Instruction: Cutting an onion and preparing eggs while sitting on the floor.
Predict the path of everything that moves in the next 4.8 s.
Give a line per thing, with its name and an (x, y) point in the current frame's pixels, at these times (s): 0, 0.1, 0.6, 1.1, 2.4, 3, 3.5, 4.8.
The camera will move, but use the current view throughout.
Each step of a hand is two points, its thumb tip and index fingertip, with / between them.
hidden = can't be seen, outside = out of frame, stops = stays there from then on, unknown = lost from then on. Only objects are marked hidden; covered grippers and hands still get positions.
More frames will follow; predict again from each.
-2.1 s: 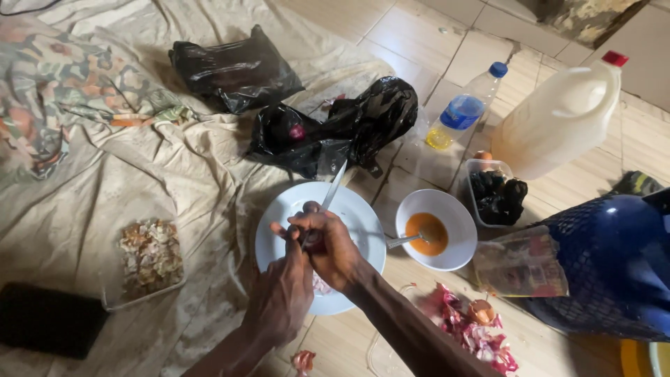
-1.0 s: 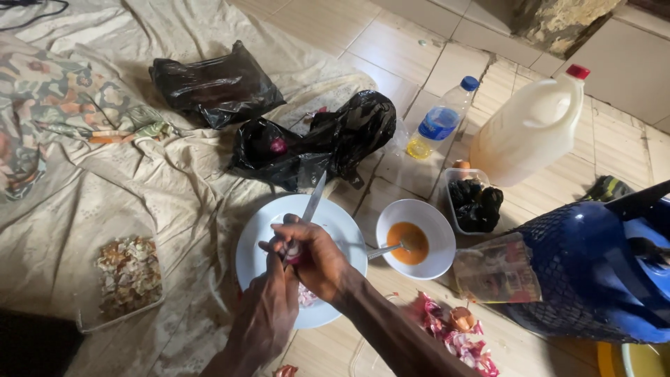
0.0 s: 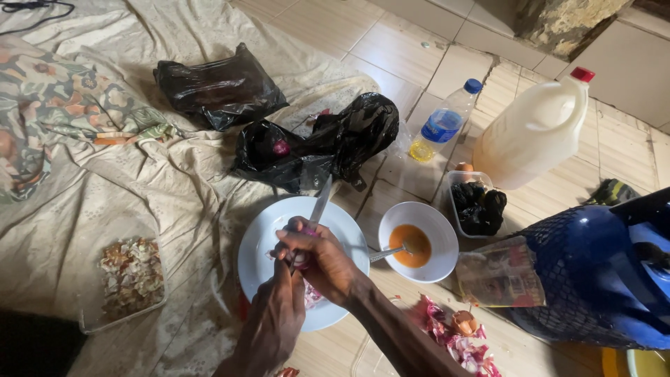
red-handled kitchen knife: (312, 223) (314, 223) (295, 223) (283, 225) (297, 216) (298, 222) (303, 232) (308, 230)
peeled red onion: (304, 251) (304, 254) (311, 236) (310, 242) (307, 230) (306, 238) (310, 249) (312, 243)
left hand: (289, 298)/(287, 266) (293, 292)/(290, 260) (294, 273)/(294, 249) (302, 251)/(283, 246) (300, 284)/(290, 255) (298, 282)/(287, 247) (299, 286)/(292, 263) (317, 286)/(288, 256)
right hand: (280, 239)/(300, 239) (287, 230)/(301, 237) (324, 207)/(307, 216) (335, 209)/(299, 231) (324, 187)/(290, 213) (323, 197)/(293, 224) (323, 220)/(296, 233) (291, 247)/(298, 236)

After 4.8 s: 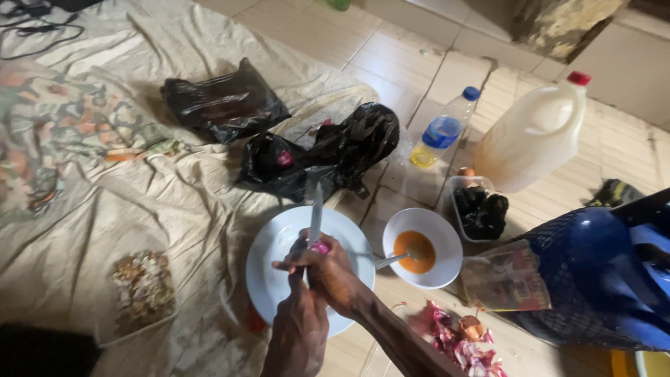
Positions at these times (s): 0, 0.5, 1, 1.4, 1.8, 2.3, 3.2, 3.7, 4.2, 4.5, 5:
red-handled kitchen knife: (313, 239) (318, 237) (318, 237) (319, 235) (323, 235) (299, 240) (286, 256) (300, 259) (301, 255) (303, 260) (311, 275)
peeled red onion: (317, 252) (321, 252) (319, 251) (321, 251) (319, 259) (322, 254) (313, 279) (312, 284) (318, 277) (320, 284) (325, 283)
left hand: (323, 294)/(295, 265) (326, 302)/(300, 270) (319, 303)/(303, 267) (326, 307)/(298, 269) (324, 292)/(296, 255) (310, 261)/(290, 252) (304, 266)/(292, 282) (306, 269)/(298, 286) (307, 270)/(296, 272) (307, 274)/(287, 268) (304, 293)/(300, 274)
right hand: (297, 257)/(303, 246) (296, 250)/(300, 248) (299, 242)/(304, 241) (298, 242)/(304, 239) (309, 229)/(310, 238) (340, 215)/(315, 236) (315, 253)/(307, 269) (317, 262)/(309, 284) (318, 254)/(305, 262) (320, 266)/(302, 266) (346, 256)/(304, 262)

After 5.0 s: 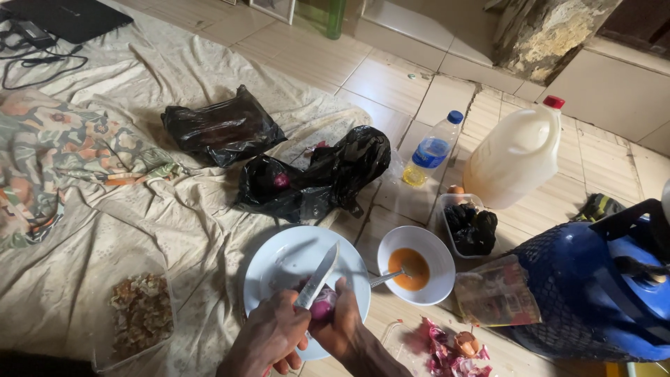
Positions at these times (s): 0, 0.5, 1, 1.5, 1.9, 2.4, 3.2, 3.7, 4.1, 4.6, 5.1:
red-handled kitchen knife: (308, 296) (307, 299) (298, 270) (306, 261) (305, 263) (306, 259) (317, 252) (319, 253) (315, 250) (321, 254) (320, 256)
peeled red onion: (321, 305) (320, 308) (313, 292) (314, 274) (313, 270) (313, 265) (324, 266) (322, 265) (319, 264) (317, 280) (313, 279)
left hand: (301, 315)/(297, 296) (306, 311)/(301, 304) (301, 289)/(287, 282) (303, 288)/(293, 283) (304, 291)/(295, 281) (307, 297)/(292, 280) (318, 312)/(298, 283) (318, 310)/(298, 280) (317, 310)/(300, 289) (314, 331)/(298, 291) (321, 319)/(300, 283)
right hand: (342, 277)/(300, 284) (320, 289)/(306, 280) (315, 271)/(299, 273) (316, 252)/(301, 258) (338, 235)/(307, 252) (339, 231)/(308, 248) (301, 250)/(301, 254) (297, 265)/(289, 241) (294, 258)/(286, 236) (307, 249)/(300, 239) (310, 246)/(300, 239)

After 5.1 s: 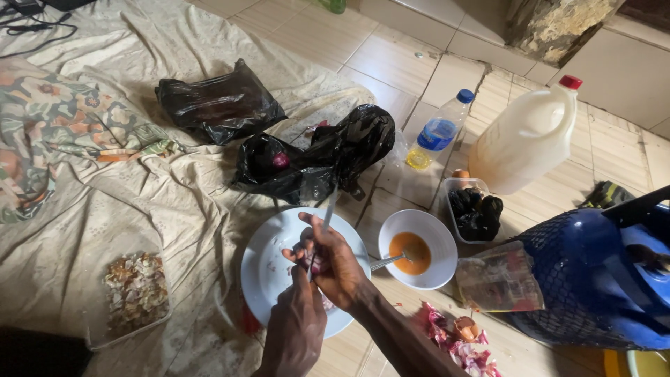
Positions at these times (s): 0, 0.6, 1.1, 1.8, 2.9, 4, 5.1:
red-handled kitchen knife: (320, 236) (289, 232) (284, 250) (288, 263) (285, 260) (312, 260) (316, 240)
peeled red onion: (313, 259) (313, 258) (311, 275) (315, 282) (323, 287) (321, 266) (321, 251)
left hand: (320, 298)/(299, 263) (313, 261)/(295, 254) (307, 267)/(291, 272) (307, 276)/(293, 285) (308, 280)/(303, 274) (311, 285)/(301, 276) (316, 302)/(299, 269)
right hand: (310, 225)/(300, 218) (327, 223)/(300, 249) (306, 248)/(304, 266) (320, 257)/(313, 273) (328, 265)/(296, 266) (327, 239)/(310, 251) (300, 249)/(299, 248)

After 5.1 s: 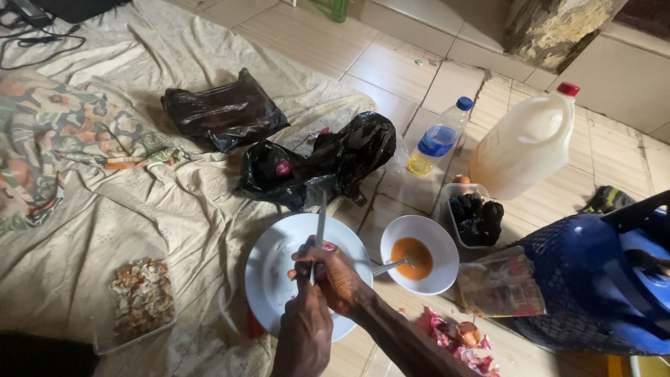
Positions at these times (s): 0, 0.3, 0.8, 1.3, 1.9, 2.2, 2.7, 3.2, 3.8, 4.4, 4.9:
red-handled kitchen knife: (317, 247) (316, 248) (317, 249) (288, 237) (288, 266) (280, 261) (284, 259) (304, 272) (296, 268) (321, 273) (310, 269)
peeled red onion: (322, 258) (319, 261) (319, 267) (323, 258) (322, 290) (321, 282) (323, 287) (313, 301) (313, 301) (321, 291) (305, 292)
left hand: (318, 310)/(300, 277) (321, 308)/(299, 277) (319, 307)/(302, 282) (299, 265)/(277, 246) (304, 286)/(296, 288) (303, 288)/(291, 283) (298, 281)/(287, 271) (318, 326)/(315, 285) (320, 323)/(307, 283) (326, 317)/(312, 285) (319, 311)/(304, 283)
right hand: (301, 256)/(301, 255) (293, 262)/(293, 251) (294, 259)/(290, 247) (330, 222)/(312, 241) (323, 266)/(310, 281) (326, 258)/(309, 271) (328, 264)/(306, 266) (328, 258)/(293, 279) (315, 273)/(295, 274) (343, 250)/(294, 261) (338, 250)/(294, 273)

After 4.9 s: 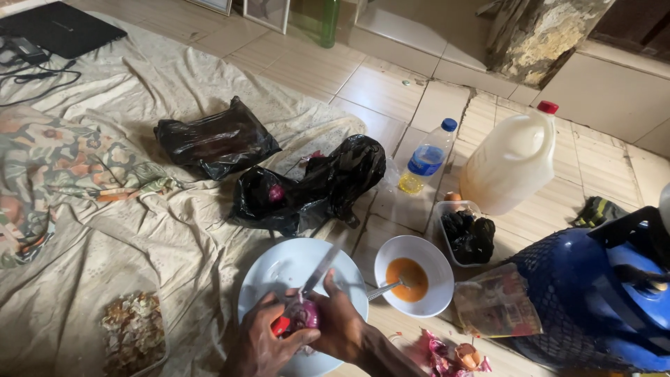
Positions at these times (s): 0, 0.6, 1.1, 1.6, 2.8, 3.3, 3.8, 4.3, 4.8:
red-handled kitchen knife: (306, 291) (291, 267) (268, 279) (270, 280) (285, 300) (270, 291) (304, 300) (302, 293) (307, 291)
peeled red onion: (301, 315) (297, 287) (309, 301) (312, 302) (315, 330) (311, 311) (316, 308) (312, 298) (312, 298)
left hand: (316, 334)/(300, 306) (308, 292)/(290, 283) (301, 294)/(291, 292) (294, 299)/(292, 296) (302, 325)/(292, 335) (297, 298)/(285, 315) (298, 325)/(286, 312) (301, 323)/(290, 307) (310, 326)/(297, 305)
right hand: (333, 271)/(289, 296) (306, 260)/(280, 269) (309, 269)/(299, 284) (311, 272)/(302, 286) (327, 288)/(301, 302) (318, 280)/(299, 294) (319, 286)/(304, 291) (326, 268)/(295, 278) (327, 255)/(299, 284)

